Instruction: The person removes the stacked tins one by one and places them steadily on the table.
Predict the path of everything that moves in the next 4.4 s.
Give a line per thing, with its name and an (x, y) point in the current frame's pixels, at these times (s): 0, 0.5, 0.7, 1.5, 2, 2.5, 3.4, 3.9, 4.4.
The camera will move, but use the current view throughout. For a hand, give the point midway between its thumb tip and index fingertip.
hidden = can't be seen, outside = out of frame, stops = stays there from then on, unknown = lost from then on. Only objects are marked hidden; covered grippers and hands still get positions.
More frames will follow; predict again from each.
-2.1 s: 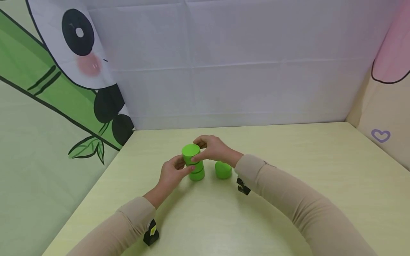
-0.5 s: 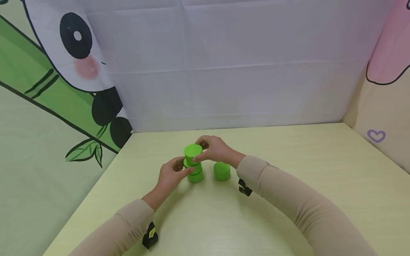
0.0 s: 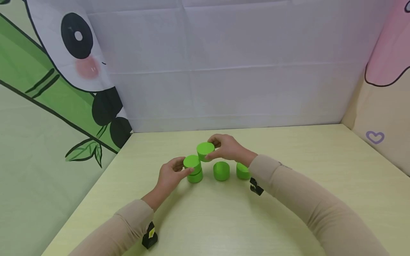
round green tin: (206, 151) (218, 153) (222, 154) (234, 156) (240, 156) (249, 156) (259, 156) (262, 161) (263, 164)
right hand: (201, 152) (212, 153) (216, 154) (229, 155) (235, 154) (243, 155) (253, 156) (257, 160) (257, 162)

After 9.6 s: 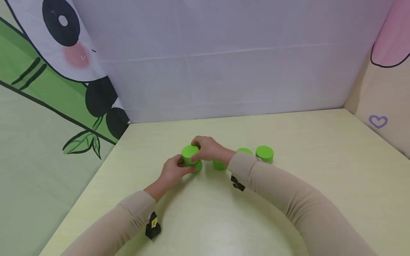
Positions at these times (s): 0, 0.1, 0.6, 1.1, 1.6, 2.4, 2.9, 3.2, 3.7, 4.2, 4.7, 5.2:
round green tin: (190, 155) (191, 155) (190, 155) (191, 155) (203, 147) (224, 142) (239, 140) (252, 140) (270, 140) (276, 141) (283, 145) (286, 151)
round green tin: (195, 167) (195, 167) (195, 167) (194, 167) (193, 163) (205, 160) (205, 160) (205, 160) (205, 159) (205, 160) (201, 161) (199, 163)
left hand: (188, 163) (188, 163) (187, 163) (188, 163) (188, 162) (185, 163) (190, 162) (193, 161) (199, 158) (199, 159) (196, 160) (194, 161)
right hand: (185, 153) (185, 153) (185, 154) (186, 154) (197, 147) (219, 141) (234, 139) (247, 139) (264, 139) (270, 140) (277, 144) (280, 149)

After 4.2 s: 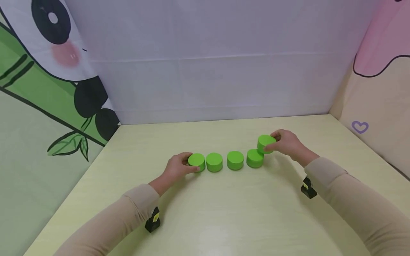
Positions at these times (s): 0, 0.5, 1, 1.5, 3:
round green tin: (267, 144) (273, 148) (275, 154) (275, 157) (275, 158)
right hand: (261, 143) (267, 147) (270, 152) (269, 155) (269, 157)

